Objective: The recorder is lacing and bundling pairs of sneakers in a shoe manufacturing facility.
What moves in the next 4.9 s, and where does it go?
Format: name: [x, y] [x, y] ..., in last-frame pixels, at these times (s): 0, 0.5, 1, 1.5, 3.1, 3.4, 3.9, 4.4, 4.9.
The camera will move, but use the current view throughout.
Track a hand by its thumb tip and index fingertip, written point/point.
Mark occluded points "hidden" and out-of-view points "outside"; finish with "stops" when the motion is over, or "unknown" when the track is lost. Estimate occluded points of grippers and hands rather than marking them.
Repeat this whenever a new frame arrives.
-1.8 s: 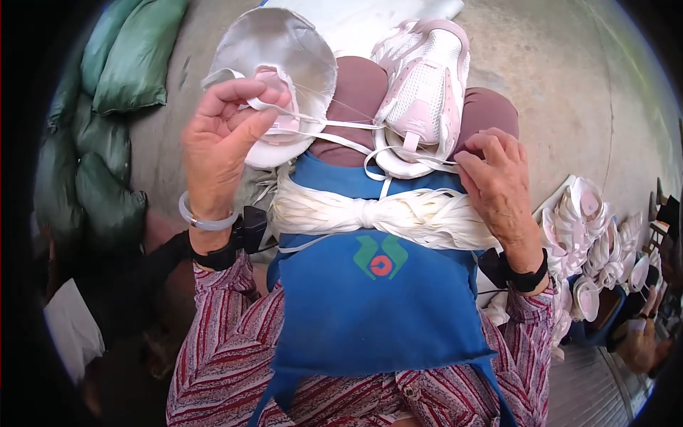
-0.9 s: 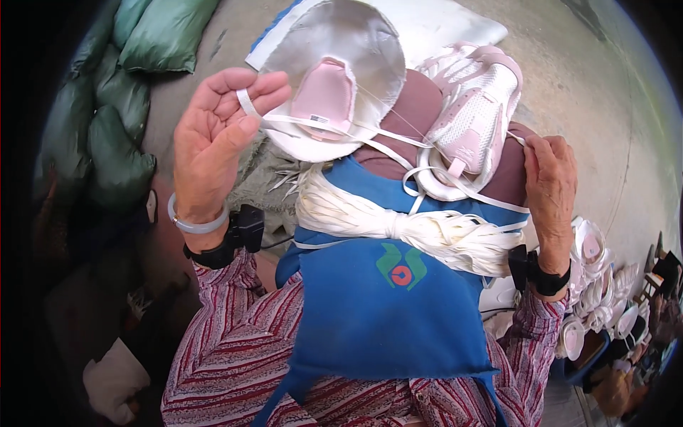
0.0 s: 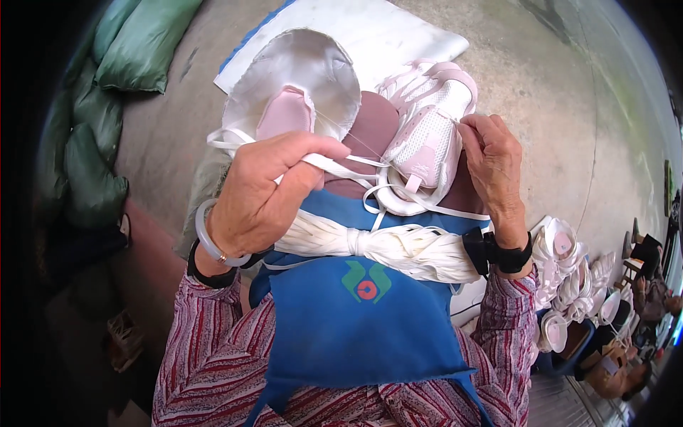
pink and white sneaker upper: [429, 137] [428, 133] [431, 133] [431, 134] [429, 126] [432, 126] [433, 130] [428, 122] [441, 127]
white shoelace: [352, 174] [393, 190] [394, 192] [397, 192] [396, 193] [389, 186] [391, 189] [378, 166] [383, 169]
left hand: [315, 158]/[330, 154] [406, 119]/[411, 102] [423, 122]/[423, 106] [434, 114]/[435, 106] [424, 120]/[423, 110] [433, 118]/[434, 110] [434, 116]/[436, 102] [375, 89]/[372, 89] [400, 52]/[403, 63]
right hand: [467, 130]/[468, 125] [459, 125]/[462, 122] [459, 129]/[463, 127] [461, 128]/[467, 123] [449, 130]/[452, 130] [463, 131]/[463, 126] [466, 130]/[466, 125] [430, 117]/[431, 106] [445, 106]/[440, 91]

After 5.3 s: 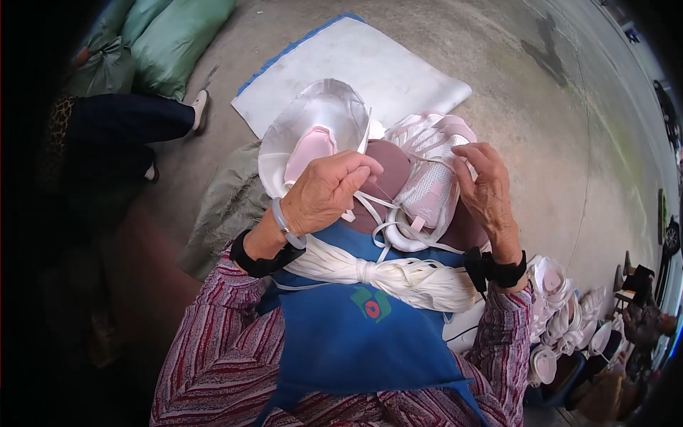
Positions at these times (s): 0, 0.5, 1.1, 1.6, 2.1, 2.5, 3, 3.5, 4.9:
pink and white sneaker upper: [432, 176] [426, 182] [428, 169] [428, 169] [428, 169] [428, 169] [428, 169] [423, 180] [434, 193]
white shoelace: [368, 205] [365, 208] [371, 198] [382, 202] [381, 211] [391, 213] [400, 217] [358, 177] [266, 128]
left hand: [366, 173]/[374, 168] [354, 187]/[367, 173] [353, 178]/[367, 171] [363, 187]/[377, 178] [365, 187]/[381, 192] [388, 195]/[392, 204] [411, 218]/[422, 209] [301, 150]/[326, 166] [54, 163]/[61, 147]
right hand: [458, 163]/[457, 147] [425, 167]/[428, 162] [400, 187]/[391, 196] [398, 194]/[389, 204] [400, 203]/[392, 203] [399, 199]/[395, 186] [410, 201]/[411, 190] [444, 192]/[442, 186] [454, 210]/[461, 195]

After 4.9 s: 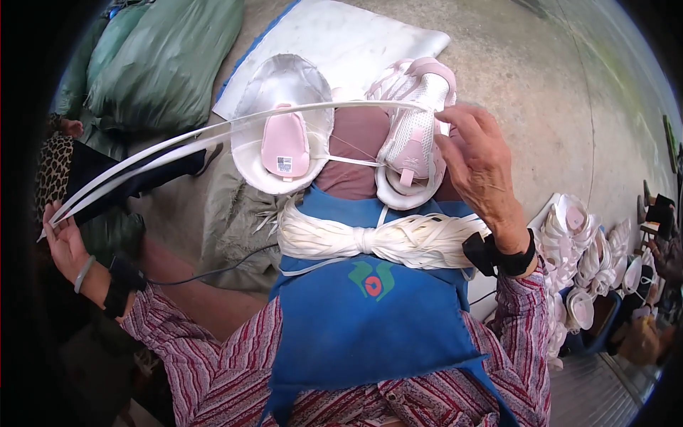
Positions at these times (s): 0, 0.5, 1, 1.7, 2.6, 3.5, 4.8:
white shoelace: [240, 125] [250, 140] [291, 123] [403, 140] [409, 104] [418, 110] [419, 109]
left hand: [48, 226]/[51, 209] [90, 155]/[111, 129] [408, 137]/[409, 134] [369, 111]/[388, 115] [374, 95]/[376, 85] [403, 107]/[399, 106] [401, 103]/[402, 95]
right hand: [442, 145]/[445, 126] [431, 143]/[436, 118] [413, 131]/[411, 107] [530, 115]/[492, 102] [470, 125]/[460, 110] [438, 128]/[443, 126] [436, 124]/[442, 115]

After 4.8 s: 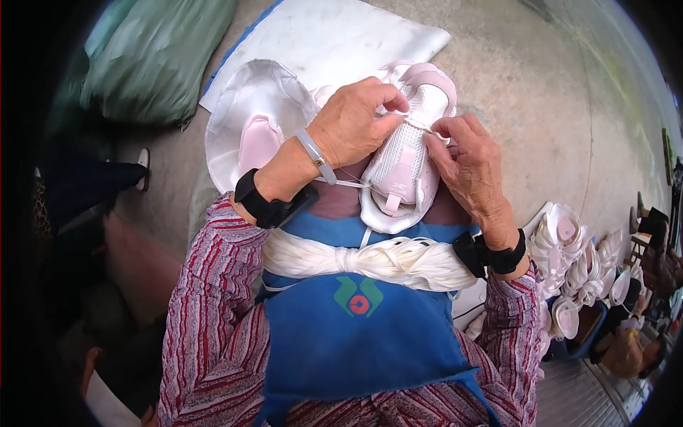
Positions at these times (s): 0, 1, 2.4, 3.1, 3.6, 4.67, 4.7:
white shoelace: [414, 124] [408, 126] [408, 123] [416, 124] [418, 122] [342, 126] [342, 126]
left hand: [395, 117]/[397, 108] [384, 122]/[394, 114] [387, 109]/[380, 111] [396, 110]/[388, 109] [401, 140]/[405, 104] [410, 147]/[405, 114] [410, 148]/[405, 113]
right hand: [431, 141]/[439, 132] [446, 161]/[438, 137] [442, 141]/[443, 137] [448, 138]/[450, 134] [435, 154]/[454, 138] [448, 153]/[446, 139] [448, 152]/[446, 140]

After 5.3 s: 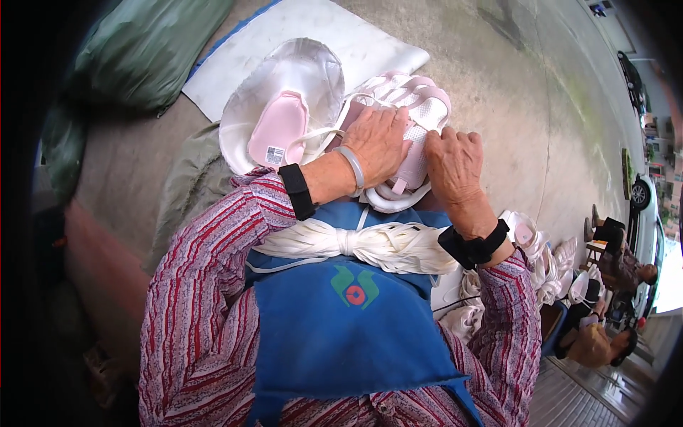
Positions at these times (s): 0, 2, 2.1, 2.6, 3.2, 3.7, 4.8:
pink and white sneaker upper: [411, 137] [402, 135] [405, 134] [401, 137] [396, 143] [397, 144] [425, 138]
white shoelace: [339, 123] [359, 123] [360, 122] [399, 112] [396, 113] [397, 116] [424, 205]
left hand: [404, 144]/[404, 111] [411, 132]/[411, 124] [407, 132]/[409, 127] [391, 117]/[397, 112] [388, 114]/[391, 108] [391, 120]/[391, 112] [423, 312]/[424, 306]
right hand: [434, 148]/[435, 144] [410, 125]/[422, 126] [412, 125]/[424, 126] [401, 123]/[410, 125] [402, 126]/[407, 127] [396, 125]/[408, 126] [426, 172]/[411, 182]

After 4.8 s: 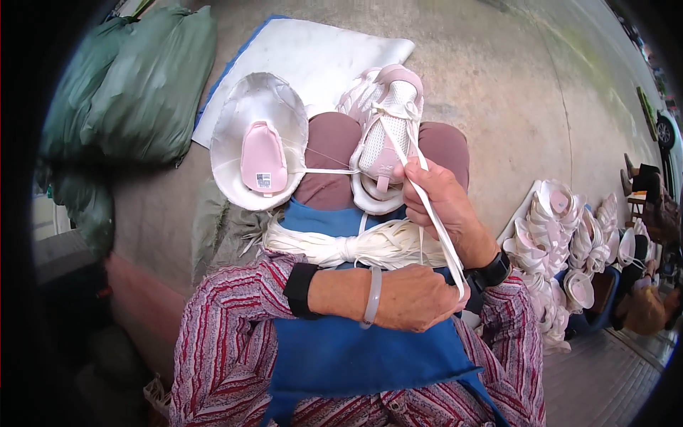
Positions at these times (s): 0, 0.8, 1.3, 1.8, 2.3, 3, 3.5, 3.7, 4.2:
white shoelace: [422, 197] [387, 201] [383, 207] [373, 215] [352, 203] [347, 201] [374, 222] [313, 180] [317, 143]
left hand: [442, 307]/[444, 300] [399, 152]/[401, 165] [390, 235]/[383, 240] [383, 248]/[385, 257] [352, 221]/[356, 238] [336, 238]/[337, 251] [369, 274]/[364, 279] [279, 206]/[288, 239] [205, 153]/[213, 196]
right hand: [415, 164]/[403, 177] [404, 205]/[415, 204] [412, 176]/[426, 182] [412, 134]/[419, 130] [410, 129]/[417, 129] [422, 129]/[426, 134] [415, 129]/[421, 138] [429, 130]/[436, 139] [451, 191]/[448, 205]

